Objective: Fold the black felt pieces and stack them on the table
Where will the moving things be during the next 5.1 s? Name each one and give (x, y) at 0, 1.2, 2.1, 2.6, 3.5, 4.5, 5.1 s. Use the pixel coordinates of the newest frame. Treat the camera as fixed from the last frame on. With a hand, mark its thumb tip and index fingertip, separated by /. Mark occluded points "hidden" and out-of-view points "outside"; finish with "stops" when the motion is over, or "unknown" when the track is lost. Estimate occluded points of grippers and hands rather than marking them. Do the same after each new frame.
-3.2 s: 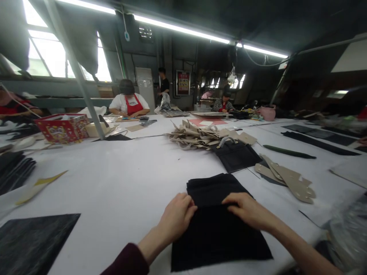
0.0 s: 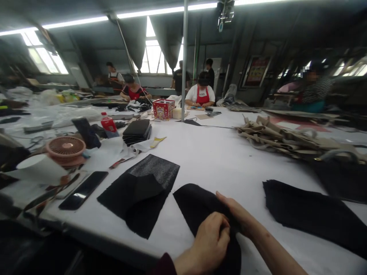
black felt piece: (206, 218) (225, 230) (222, 222) (222, 222) (217, 224) (224, 235) (225, 234)
left hand: (226, 234)/(231, 234) (210, 206)/(214, 203) (209, 203)/(214, 195) (209, 203)/(211, 193) (201, 193)/(209, 188) (205, 201)/(214, 193) (207, 206)/(220, 200)
right hand: (217, 194)/(213, 205) (220, 201)/(214, 195) (218, 204)/(212, 198) (219, 204)/(212, 198) (217, 198)/(210, 195) (226, 211)/(220, 205) (231, 217)/(225, 212)

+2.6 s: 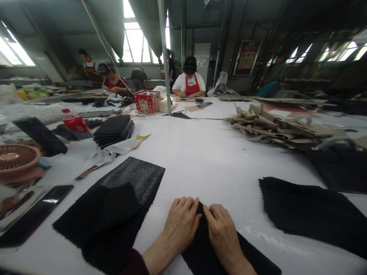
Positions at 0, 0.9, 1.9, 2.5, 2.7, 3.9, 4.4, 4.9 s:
black felt piece: (213, 251) (205, 246) (211, 254) (210, 252) (210, 253) (215, 258) stops
left hand: (198, 215)/(201, 200) (188, 203)/(199, 195) (194, 212)/(205, 201) (196, 218)/(211, 209) (200, 220)/(213, 211) (213, 235)/(230, 228) (216, 239)/(238, 236) (218, 243)/(246, 243)
right hand: (210, 216)/(202, 207) (208, 207)/(200, 203) (219, 222)/(212, 215) (225, 230)/(218, 223) (230, 235)/(220, 225) (248, 255)/(237, 246) (255, 262)/(243, 250) (259, 268)/(247, 256)

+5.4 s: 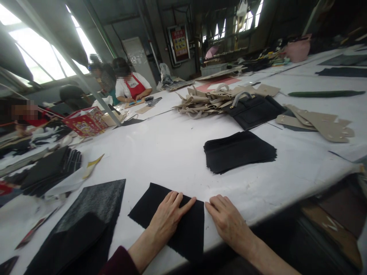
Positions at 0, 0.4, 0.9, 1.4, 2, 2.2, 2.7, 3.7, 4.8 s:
black felt piece: (173, 219) (172, 220) (170, 216) (169, 220) (240, 177) (245, 153) (239, 149) (190, 159) (190, 159)
black felt piece: (73, 244) (73, 244) (73, 244) (73, 244) hidden hidden hidden (78, 261) outside
left hand: (177, 210)/(197, 198) (178, 210)/(192, 196) (139, 195)/(152, 181) (163, 192)/(162, 192) (212, 168)/(214, 166) (220, 151)/(221, 146) (219, 142)/(222, 135) (69, 258)/(71, 239) outside
right hand: (213, 210)/(207, 211) (199, 209)/(189, 198) (200, 211)/(188, 200) (197, 199)/(188, 186) (247, 163)/(237, 162) (251, 142)/(243, 140) (231, 137)/(229, 133) unknown

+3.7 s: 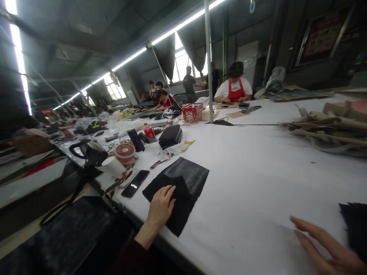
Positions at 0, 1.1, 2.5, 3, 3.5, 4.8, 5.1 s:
black felt piece: (171, 202) (163, 200) (165, 202) (164, 200) (162, 198) (239, 235) (238, 232)
left hand: (172, 198)/(176, 188) (145, 190)/(138, 185) (175, 193)/(177, 194) unknown

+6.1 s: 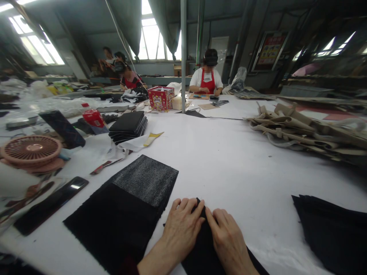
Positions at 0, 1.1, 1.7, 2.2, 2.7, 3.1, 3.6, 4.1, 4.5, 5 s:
black felt piece: (206, 249) (212, 274) outside outside outside outside outside outside outside outside
left hand: (202, 218)/(207, 203) (195, 221)/(208, 209) (199, 227)/(213, 214) (206, 235)/(219, 222) (211, 242)/(228, 232) (216, 247)/(235, 241) (227, 257)/(247, 253) (230, 264)/(259, 264) (235, 270)/(265, 272) (236, 274)/(259, 268)
right hand: (214, 222)/(204, 209) (217, 223)/(208, 213) (230, 241)/(219, 228) (243, 255)/(230, 241) (259, 272)/(242, 256) outside/(250, 264) outside/(257, 274) outside outside outside/(255, 259)

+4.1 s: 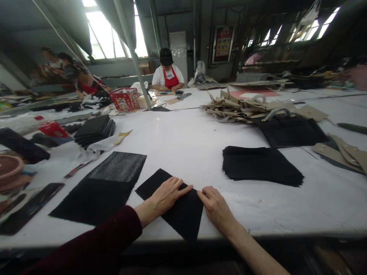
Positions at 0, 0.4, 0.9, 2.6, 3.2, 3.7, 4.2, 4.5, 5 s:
black felt piece: (177, 205) (178, 203) (174, 203) (231, 175) (264, 160) (214, 155) stops
black felt piece: (91, 201) (91, 201) (91, 201) (91, 201) (91, 201) (91, 201) (96, 203) (98, 203) (95, 201)
left hand: (178, 192)/(194, 186) (180, 193)/(195, 188) (181, 195)/(193, 188) (202, 185)/(201, 184) (241, 153)/(240, 150) (185, 169)/(183, 165) (115, 190)/(118, 193) (110, 191)/(115, 192) unknown
right hand: (203, 198)/(197, 194) (208, 202)/(201, 198) (197, 194)/(188, 183) (237, 201)/(228, 191) (265, 149)/(260, 143) unknown

